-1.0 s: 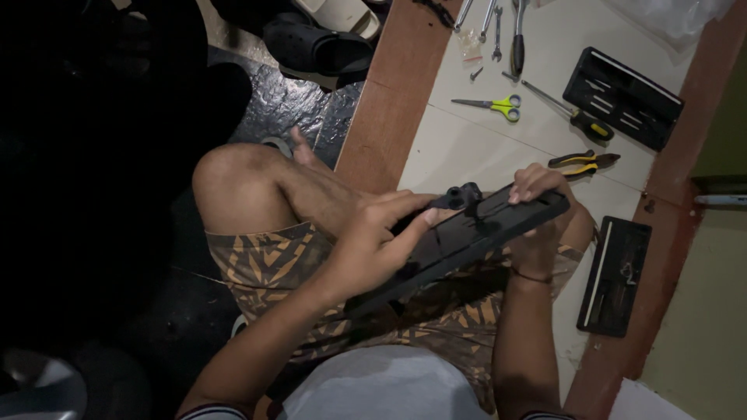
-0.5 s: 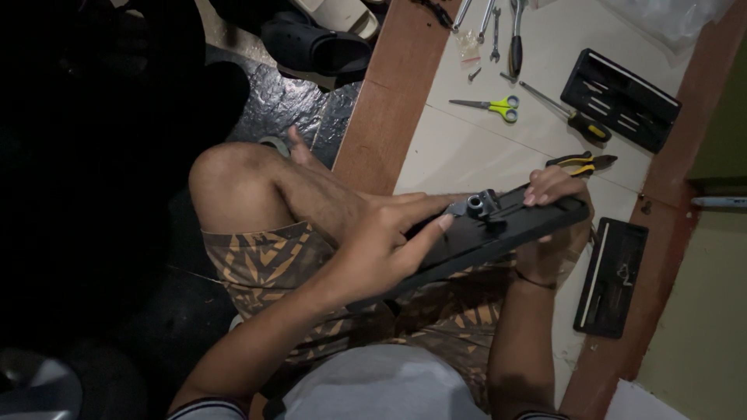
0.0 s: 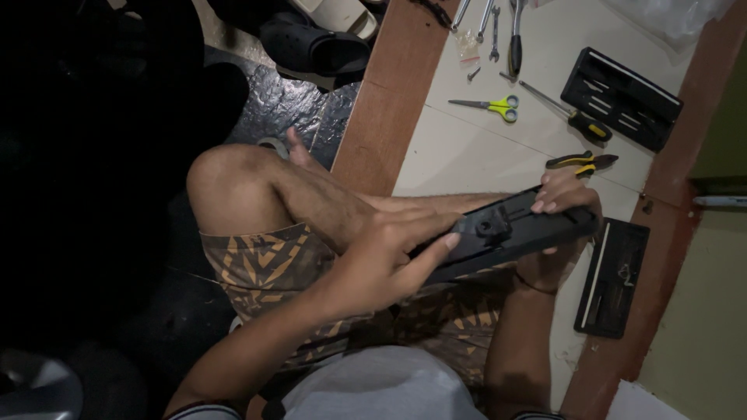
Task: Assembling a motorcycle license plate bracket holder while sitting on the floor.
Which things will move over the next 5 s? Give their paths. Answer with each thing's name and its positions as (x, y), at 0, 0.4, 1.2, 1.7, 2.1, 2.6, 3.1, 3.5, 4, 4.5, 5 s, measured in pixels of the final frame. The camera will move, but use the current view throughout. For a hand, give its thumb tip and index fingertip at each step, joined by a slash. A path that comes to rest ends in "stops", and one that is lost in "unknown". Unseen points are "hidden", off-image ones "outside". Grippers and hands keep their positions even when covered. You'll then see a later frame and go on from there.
black license plate holder with plate: (496, 238) (503, 242) (499, 245) (468, 246) (443, 255) (416, 246) (465, 262) (454, 263) (452, 259) (458, 259) (457, 214)
curved black metal bracket: hidden hidden (494, 234) (492, 209) (459, 185) (446, 187) (437, 182) (463, 187) (425, 140) (413, 135) (440, 141)
left hand: (452, 243)/(458, 219) (447, 242)/(457, 218) (446, 241)/(452, 220) (431, 220)/(436, 205) (408, 201)/(413, 190) (404, 196)/(411, 195) (396, 196)/(400, 186) (406, 209)/(408, 202) (399, 154)/(391, 166) (395, 138)/(389, 138) (450, 208)/(456, 196)
right hand: (548, 245)/(550, 211) (550, 253)/(561, 214) (541, 257)/(550, 219) (523, 257)/(534, 228) (496, 224)/(511, 218) (464, 211)/(473, 198) (569, 223)/(541, 229) (508, 254)/(510, 242) (482, 259)/(494, 253) (484, 255)/(497, 255) (490, 215)/(501, 208)

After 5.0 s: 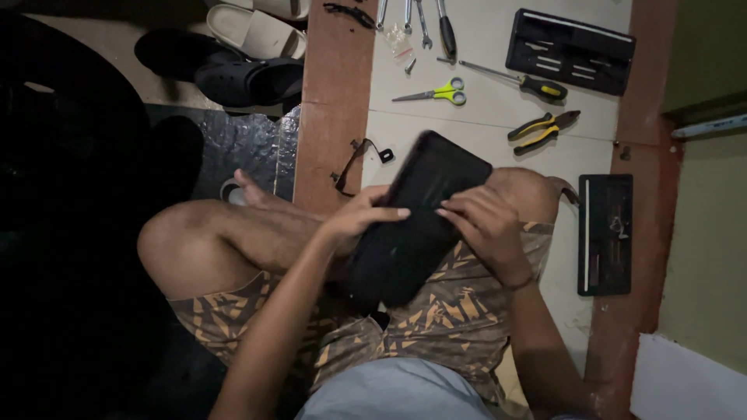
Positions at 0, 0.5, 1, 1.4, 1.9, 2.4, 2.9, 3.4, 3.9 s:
black license plate holder with plate: (414, 218) (378, 224) (355, 230) (346, 214) (342, 211) (344, 207) (343, 210) (346, 209) (350, 211)
left hand: (406, 213)/(415, 198) (358, 219)/(362, 208) (335, 218)/(342, 215) (329, 210)/(337, 209) (332, 207)/(341, 206) (332, 208)/(338, 202) (334, 210)/(340, 208) (334, 213)/(340, 209) (334, 201)/(344, 194)
right hand: (444, 213)/(452, 205) (393, 195)/(401, 188) (374, 215)/(378, 195) (354, 192)/(366, 180) (350, 195)/(355, 173) (349, 186)/(359, 172) (349, 181)/(357, 171) (350, 185)/(358, 171) (366, 190)/(383, 153)

